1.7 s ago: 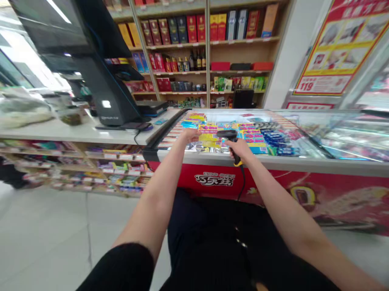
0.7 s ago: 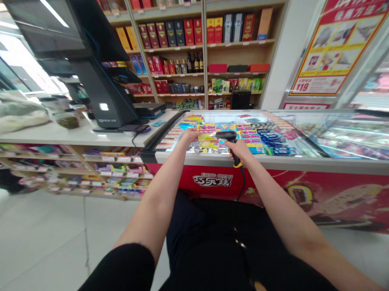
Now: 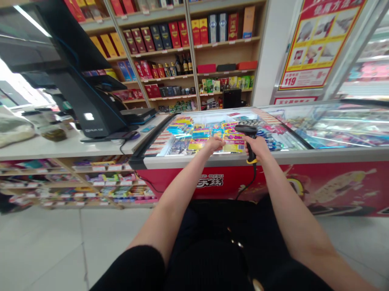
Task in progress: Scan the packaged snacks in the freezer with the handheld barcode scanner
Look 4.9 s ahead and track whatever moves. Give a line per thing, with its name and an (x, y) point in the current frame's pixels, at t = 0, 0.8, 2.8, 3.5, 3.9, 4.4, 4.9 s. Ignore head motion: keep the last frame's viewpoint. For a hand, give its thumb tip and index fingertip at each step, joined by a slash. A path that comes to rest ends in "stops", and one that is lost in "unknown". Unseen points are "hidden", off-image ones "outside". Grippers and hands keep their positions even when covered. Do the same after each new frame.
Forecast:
black and yellow barcode scanner: (250, 138) (262, 139) (221, 145) (229, 140) (227, 141) (223, 141) (223, 142)
yellow and pink snack packet: (233, 143) (243, 140) (241, 146) stops
yellow and pink snack packet: (196, 145) (196, 145) hidden (220, 143) (212, 141) (200, 137) (198, 135)
right hand: (241, 138)/(245, 142) (251, 139)/(256, 142) (215, 147)/(218, 150) (221, 141)/(225, 145) (220, 143)/(223, 144) (217, 143)/(220, 145) (217, 145)/(220, 148)

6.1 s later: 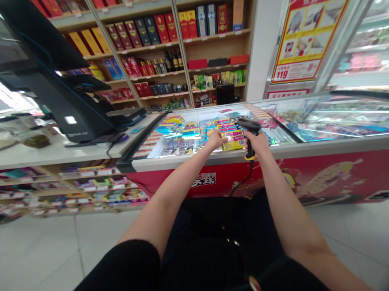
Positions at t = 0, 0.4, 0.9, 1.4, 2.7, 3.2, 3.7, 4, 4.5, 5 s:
black and yellow barcode scanner: (251, 133) (253, 134) (249, 135) (240, 137) (209, 144) (210, 142) (209, 140) (209, 141) (208, 141) (225, 135)
blue and pink snack packet: (191, 133) (191, 133) (191, 133) (191, 133) hidden (191, 142) (188, 139) (186, 137) (185, 137) (200, 134)
left hand: (227, 142)/(222, 138) (222, 134)/(220, 130) (225, 139)/(216, 132) (194, 123)/(193, 125) unknown
right hand: (243, 133)/(247, 136) (246, 133)/(249, 136) (240, 135)/(244, 137) (231, 138)/(236, 141) (202, 147)/(206, 149) (203, 146)/(207, 149) (203, 144)/(207, 147) (203, 144)/(207, 147) (202, 143)/(206, 149) (218, 136)/(221, 140)

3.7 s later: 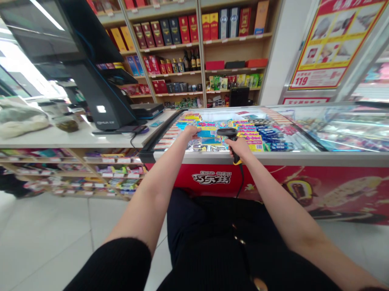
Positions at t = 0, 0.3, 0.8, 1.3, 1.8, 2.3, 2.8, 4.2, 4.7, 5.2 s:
black and yellow barcode scanner: (232, 138) (232, 139) (231, 138) (249, 134) (272, 133) (275, 134) (268, 135) (232, 141) stops
blue and pink snack packet: (209, 135) (208, 133) (208, 133) (224, 131) (254, 142) stops
right hand: (224, 141)/(228, 144) (225, 141)/(229, 145) (224, 140)/(228, 146) (241, 135)/(244, 139) (262, 133)/(266, 137) (266, 133)/(269, 137) (260, 135)/(264, 139) (226, 143)/(229, 146) stops

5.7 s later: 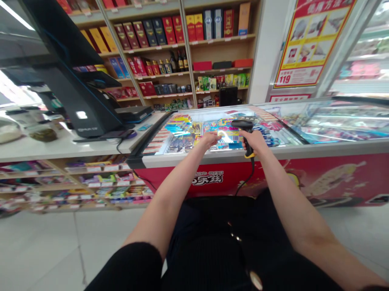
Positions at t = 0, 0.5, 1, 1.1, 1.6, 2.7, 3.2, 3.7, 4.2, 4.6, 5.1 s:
black and yellow barcode scanner: (246, 132) (256, 134) (259, 134) (259, 135) (250, 136) (222, 141) (221, 141) (222, 141) (227, 139) (252, 135) (263, 135)
blue and pink snack packet: (229, 137) (243, 140) (246, 138) (246, 138) (238, 143) (238, 143) (238, 143) (238, 143) (238, 143) (238, 143) hidden
yellow and pink snack packet: hidden (204, 140) (204, 140) (204, 140) (204, 140) (197, 146) (198, 137) (201, 136) (203, 136) (230, 133) (241, 133)
left hand: (224, 138)/(217, 136) (232, 145)/(228, 141) (231, 142)/(227, 139) (230, 145)/(226, 141) (212, 137)/(210, 133) (200, 143)/(194, 138) (197, 137)/(191, 133) unknown
right hand: (238, 133)/(241, 138) (248, 135)/(251, 138) (251, 134)/(254, 138) (250, 135)/(254, 138) (243, 137)/(247, 140) (215, 143)/(220, 146) (214, 144)/(218, 148) (216, 144)/(220, 147) (221, 142)/(224, 144) (244, 134)/(247, 138) (256, 133)/(259, 137)

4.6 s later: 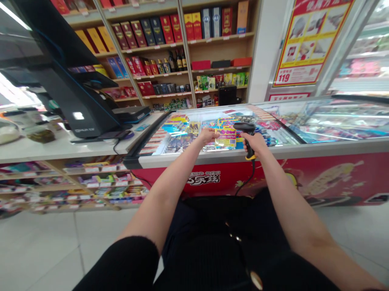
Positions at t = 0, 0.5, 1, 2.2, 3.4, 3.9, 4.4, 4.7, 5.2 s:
black and yellow barcode scanner: (248, 135) (259, 135) (264, 136) (251, 136) (213, 143) stops
yellow and pink snack packet: (226, 133) (237, 133) (245, 139) (236, 141) stops
blue and pink snack packet: hidden hidden hidden hidden (177, 114) (177, 114) (177, 121) (178, 127) (174, 132)
left hand: (225, 136)/(217, 133) (234, 130)/(226, 129) (237, 137)/(234, 134) (220, 131)/(215, 127) (181, 116)/(179, 118) (185, 120)/(181, 123) unknown
right hand: (240, 134)/(244, 139) (253, 134)/(256, 137) (256, 135)/(258, 138) (244, 135)/(246, 136) (206, 142)/(209, 148) (207, 142)/(208, 147) (207, 142)/(209, 145) stops

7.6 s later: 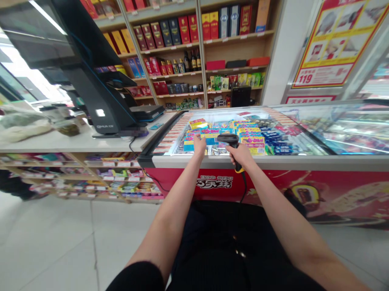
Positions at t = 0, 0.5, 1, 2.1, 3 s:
black and yellow barcode scanner: (233, 145) (244, 146) (244, 143) (223, 148) (223, 147)
blue and pink snack packet: (210, 137) (222, 129) stops
blue and pink snack packet: (190, 144) (190, 144) (190, 144) (199, 143) (199, 144)
left hand: (206, 137)/(201, 133) (218, 127)/(212, 120) (223, 130)/(220, 124) (198, 138)/(192, 131) (194, 143)/(191, 140)
right hand: (226, 147)/(229, 152) (236, 147)/(240, 152) (236, 145)/(241, 150) (217, 150)/(221, 154) (217, 150)/(221, 155)

